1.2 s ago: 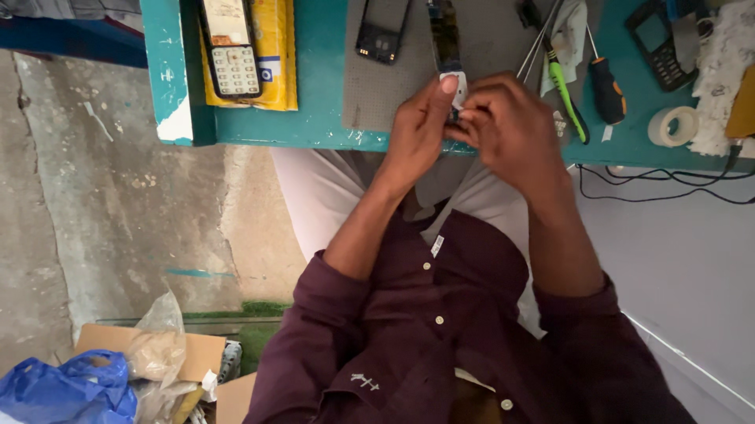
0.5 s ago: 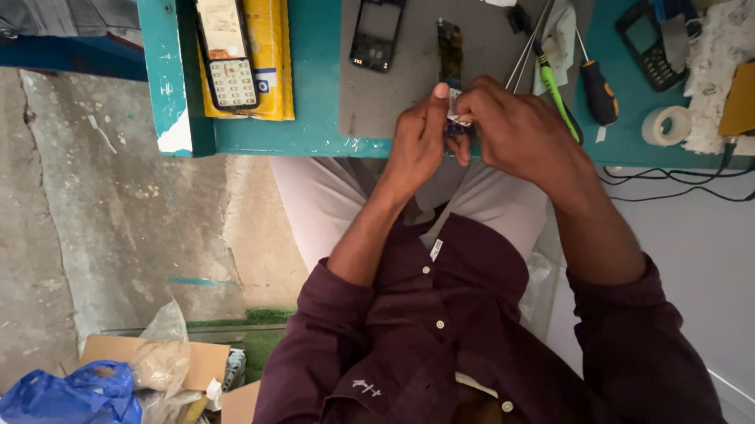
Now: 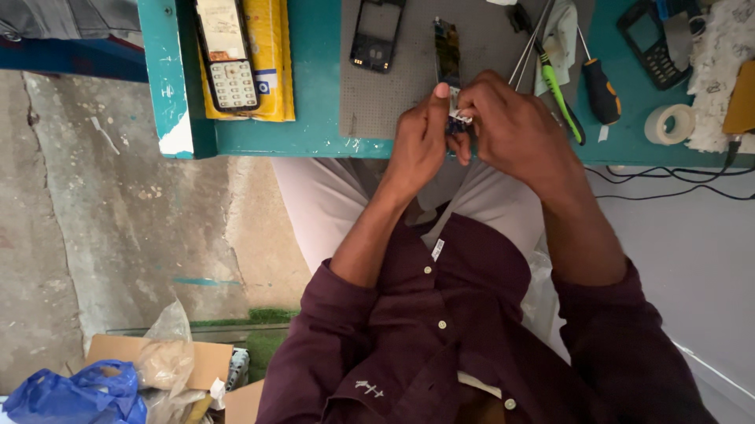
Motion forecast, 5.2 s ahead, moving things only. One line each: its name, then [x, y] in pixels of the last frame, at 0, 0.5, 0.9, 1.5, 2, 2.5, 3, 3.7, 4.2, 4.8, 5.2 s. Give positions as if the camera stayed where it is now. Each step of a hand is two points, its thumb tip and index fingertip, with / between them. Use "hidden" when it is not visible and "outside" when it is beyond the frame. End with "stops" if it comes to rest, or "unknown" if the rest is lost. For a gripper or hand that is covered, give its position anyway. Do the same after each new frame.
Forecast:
phone circuit board with screen: [451, 80] [451, 79] [452, 79] [466, 74] [464, 70] [465, 73] [476, 77] [480, 79] [482, 75] [485, 72] [473, 77]
white dotted keypad membrane: [458, 110] [458, 108] [458, 110] [459, 100] [456, 92] [459, 92] [464, 95] [471, 93] [476, 89] [486, 78] [482, 87]
left hand: [441, 90]/[466, 120] [440, 89]/[471, 114] [439, 90]/[469, 119] [450, 121]/[472, 109] [446, 105]/[468, 99] [451, 110]/[471, 95] [458, 114]/[475, 106] [459, 114]/[478, 111] [461, 114]/[477, 116] [458, 116]/[476, 114] [456, 114]/[476, 109]
right hand: [476, 107]/[473, 103] [475, 104]/[474, 101] [473, 105]/[473, 100] [469, 113]/[465, 100] [453, 129]/[464, 105] [484, 107]/[477, 105] [496, 100]/[487, 95] [501, 89]/[489, 89] [496, 83]/[495, 87] [504, 78]/[506, 75] [494, 97]/[488, 80]

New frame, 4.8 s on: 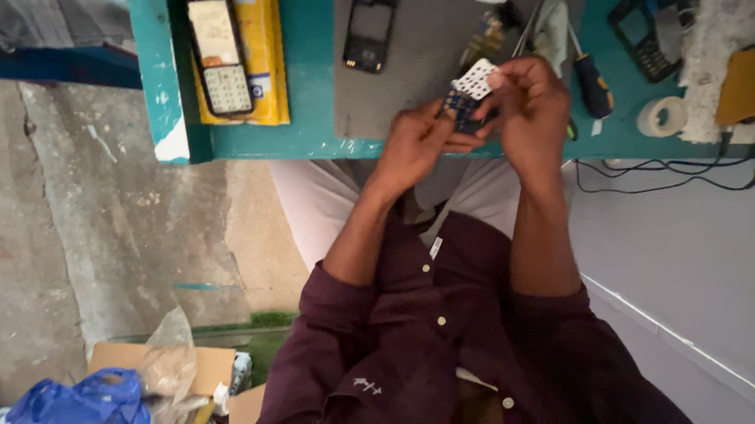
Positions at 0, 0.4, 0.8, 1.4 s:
right hand: [494, 78]/[496, 76] [484, 97]/[479, 80] [474, 97]/[478, 89] [481, 90]/[484, 86]

